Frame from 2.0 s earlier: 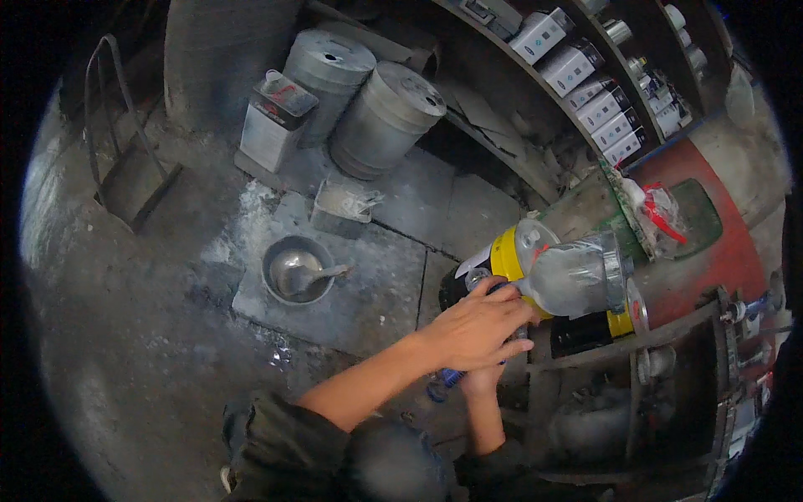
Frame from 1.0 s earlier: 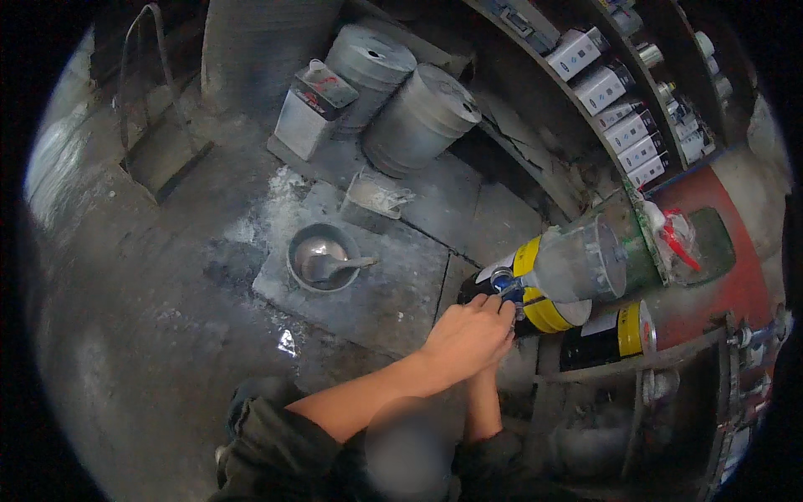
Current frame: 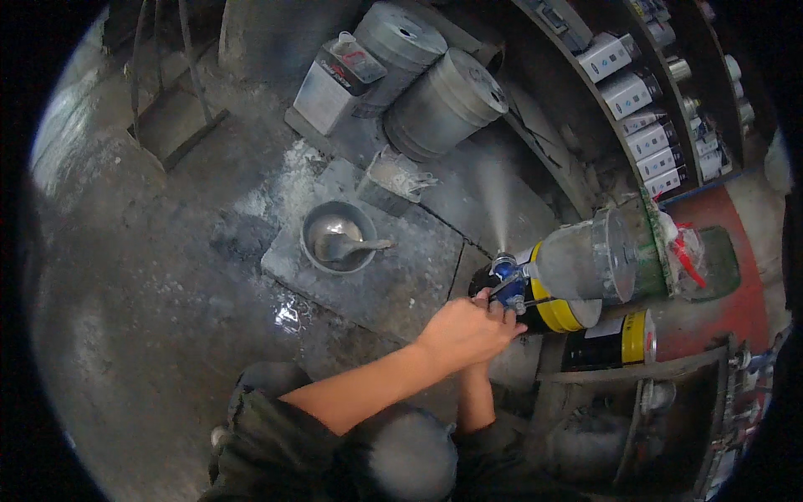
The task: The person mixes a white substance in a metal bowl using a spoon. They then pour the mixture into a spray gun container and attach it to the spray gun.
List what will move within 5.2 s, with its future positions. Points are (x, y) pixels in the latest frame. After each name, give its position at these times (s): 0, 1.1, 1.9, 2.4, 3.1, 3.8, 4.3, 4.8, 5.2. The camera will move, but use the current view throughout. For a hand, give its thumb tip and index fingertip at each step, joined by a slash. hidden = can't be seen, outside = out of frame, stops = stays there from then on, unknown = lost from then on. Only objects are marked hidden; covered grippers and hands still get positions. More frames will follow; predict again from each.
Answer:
blue spray gun with paint cup: (512, 281) (561, 252) (578, 229) (585, 213) (495, 285) (437, 315) (417, 325) (348, 362) (349, 348)
round grey cup lid: (617, 255) (651, 225) (665, 227) (617, 225) (560, 225) (474, 250) (459, 257) (341, 309) (332, 295)
air hose with metal coupling: hidden (438, 361) (448, 327) (453, 323) (404, 298) (322, 323) stops
left hand: (516, 332)/(495, 314) (456, 371)/(455, 347) (476, 330)/(467, 311) (463, 316)/(468, 327) (392, 316)/(401, 292) (278, 308)/(278, 296) (314, 294)/(313, 280) (346, 352)/(373, 307) (342, 331)/(350, 275)
right hand: (500, 311)/(487, 292) (542, 254)/(543, 255) (576, 244)/(573, 237) (582, 222)/(578, 242) (478, 300)/(484, 308) (425, 332)/(431, 337) (405, 341)/(411, 340) (355, 379)/(343, 346) (358, 369)/(354, 336)

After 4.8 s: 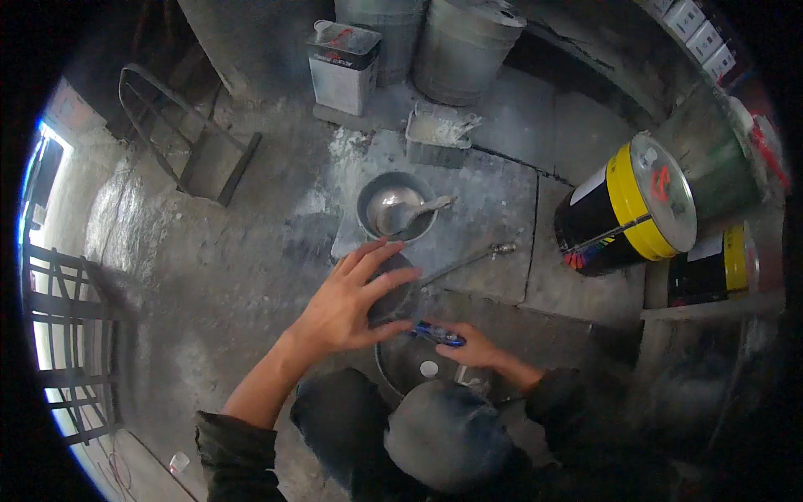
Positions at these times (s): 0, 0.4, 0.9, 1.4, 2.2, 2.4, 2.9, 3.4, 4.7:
blue spray gun with paint cup: (433, 331) (432, 317) (438, 298) (448, 287) (516, 222) (515, 197) (511, 203) (545, 239) (530, 231)
round grey cup lid: (389, 285) (381, 272) (380, 260) (321, 242) (274, 286) (266, 299) (274, 320) (330, 262) (383, 206)
left hand: (405, 327)/(420, 276) (401, 305)/(395, 247) (397, 299)/(367, 221) (289, 232)/(328, 231) (239, 285)/(283, 271) (234, 299)/(273, 284) (238, 318)/(278, 305) (293, 267)/(315, 271) (381, 223)/(365, 200)
right hand: (442, 348)/(425, 316) (445, 337)/(435, 303) (448, 323)/(446, 288) (458, 316)/(459, 285) (536, 257)/(530, 222) (542, 239)/(530, 201) (520, 240)/(518, 196) (535, 264)/(552, 235) (419, 216)/(419, 211)

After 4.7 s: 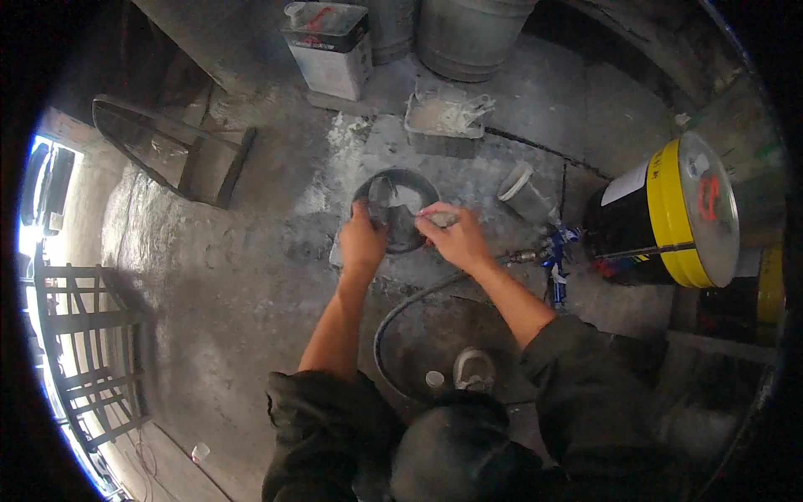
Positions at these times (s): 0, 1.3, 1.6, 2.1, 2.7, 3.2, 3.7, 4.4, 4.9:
left hand: (381, 227)/(363, 201) (387, 224)/(384, 186) (378, 217)/(366, 188) (373, 219)/(362, 196) (381, 222)/(372, 193) (386, 222)/(372, 193) (389, 226)/(376, 182) (374, 221)/(371, 187) (383, 232)/(386, 187)
right hand: (420, 223)/(421, 215) (427, 235)/(422, 224) (431, 239)/(425, 227) (427, 237)/(423, 223) (426, 237)/(422, 223) (424, 228)/(423, 214) (426, 232)/(423, 219) (424, 227)/(421, 219) (429, 213)/(427, 208)

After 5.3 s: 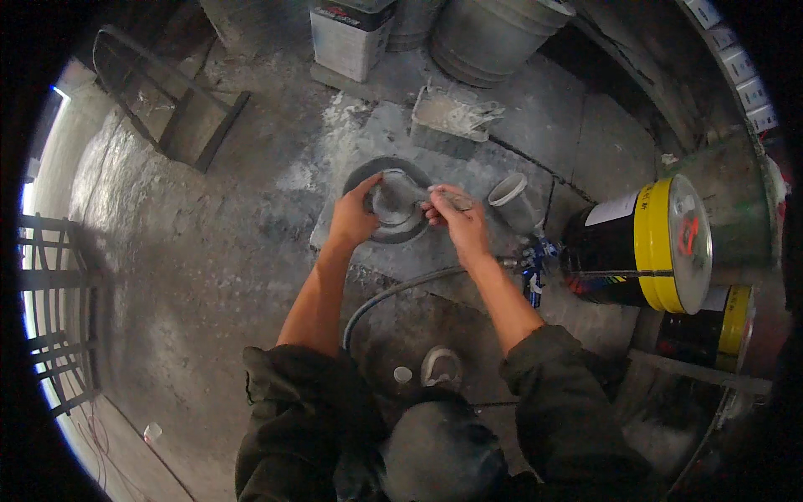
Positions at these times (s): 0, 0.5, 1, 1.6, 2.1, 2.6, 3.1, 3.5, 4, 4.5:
round grey cup lid: (393, 198) (378, 205) (382, 200) (383, 205) (378, 215) (389, 204) stops
flat paint brush: (427, 198) (453, 204) (419, 216) (425, 191) (435, 200) (405, 217) (407, 217) (417, 206) (424, 193) (417, 209)
left hand: (375, 221)/(379, 175) (364, 198)/(360, 182) (364, 207)/(360, 180) (368, 223)/(374, 182) (364, 206)/(363, 179) (371, 215)/(371, 178) (369, 207)/(368, 171) (368, 207)/(369, 175) (361, 209)/(370, 175) (368, 212)/(372, 177)
right hand: (435, 196)/(430, 194) (461, 194)/(458, 195) (435, 205)/(426, 209) (446, 185)/(437, 185) (437, 197)/(436, 198) (407, 228)/(409, 217) (409, 230)/(410, 216) (421, 214)/(420, 204) (428, 199)/(427, 194) (423, 207)/(420, 203)

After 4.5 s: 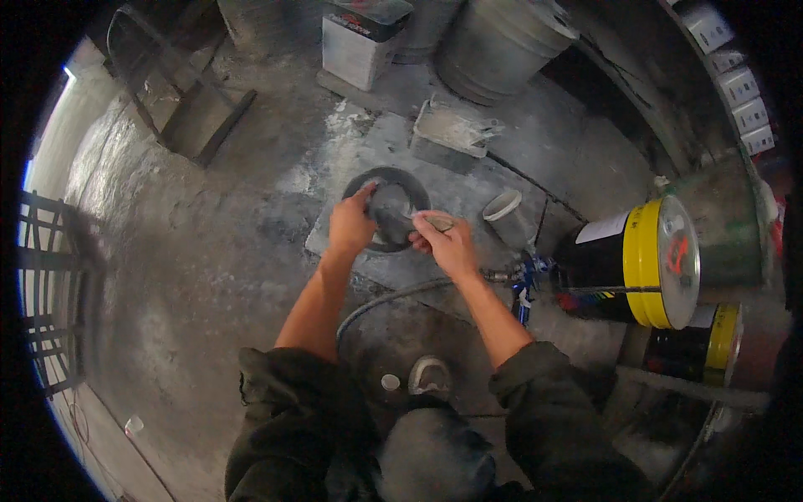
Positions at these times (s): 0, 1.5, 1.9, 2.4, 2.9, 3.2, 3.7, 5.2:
blue spray gun with paint cup: (526, 267) (530, 266) (529, 273) (492, 224) (329, 189) (317, 183) (275, 191) (265, 223)
round grey cup lid: (389, 208) (498, 242) (494, 239) (494, 245) (495, 254) stops
flat paint brush: (417, 218) (406, 230) (406, 230) (406, 230) (404, 222) (407, 213) (393, 238) (405, 232)
left hand: (366, 219)/(372, 185) (455, 240)/(448, 217) (459, 245)/(459, 227) (471, 260)/(461, 245) (323, 239)/(310, 220) (317, 241)/(299, 213) (251, 204)/(272, 219) (248, 240)/(253, 258)
right hand: (422, 217)/(419, 213) (498, 311)/(514, 294) (510, 315)/(528, 308) (455, 305)/(467, 285) (406, 229)/(412, 220) (402, 215)/(405, 204) (397, 264)/(395, 247) (371, 311)/(364, 299)

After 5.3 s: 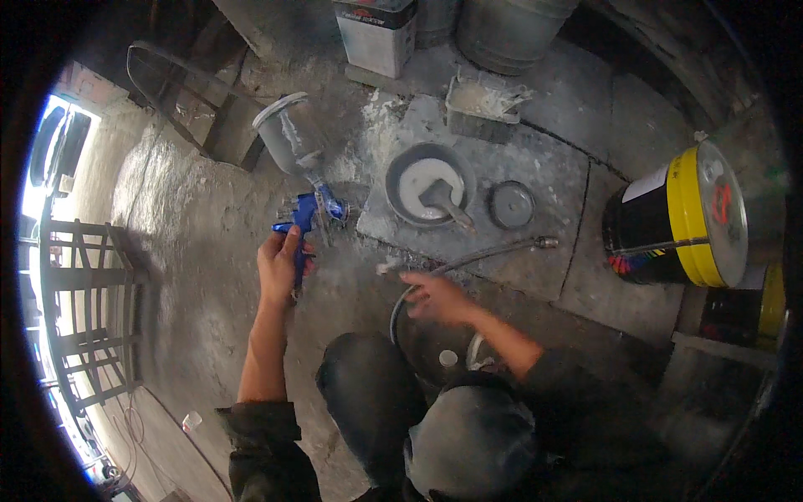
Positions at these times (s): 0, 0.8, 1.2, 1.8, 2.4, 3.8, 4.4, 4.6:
blue spray gun with paint cup: (307, 205) (341, 236) (340, 223) (357, 195) (364, 174) (373, 166) (371, 170) (366, 166)
flat paint brush: (448, 205) (434, 189) (459, 175) (423, 165) (455, 181) (462, 185) (442, 203) (455, 189)
left hand: (294, 228)/(302, 245) (314, 237)/(308, 274) (318, 221)/(297, 251) (341, 197)/(311, 217) (364, 197)/(358, 203) (382, 186)/(390, 198) (377, 182)/(392, 195) (372, 180)/(387, 194)
right hand: (416, 292)/(412, 280) (435, 191)/(445, 185) (463, 159)/(459, 166) (434, 152)/(436, 159) (460, 174)/(460, 182) (461, 193)/(459, 187) (449, 212)/(448, 200) (454, 202)/(458, 194)

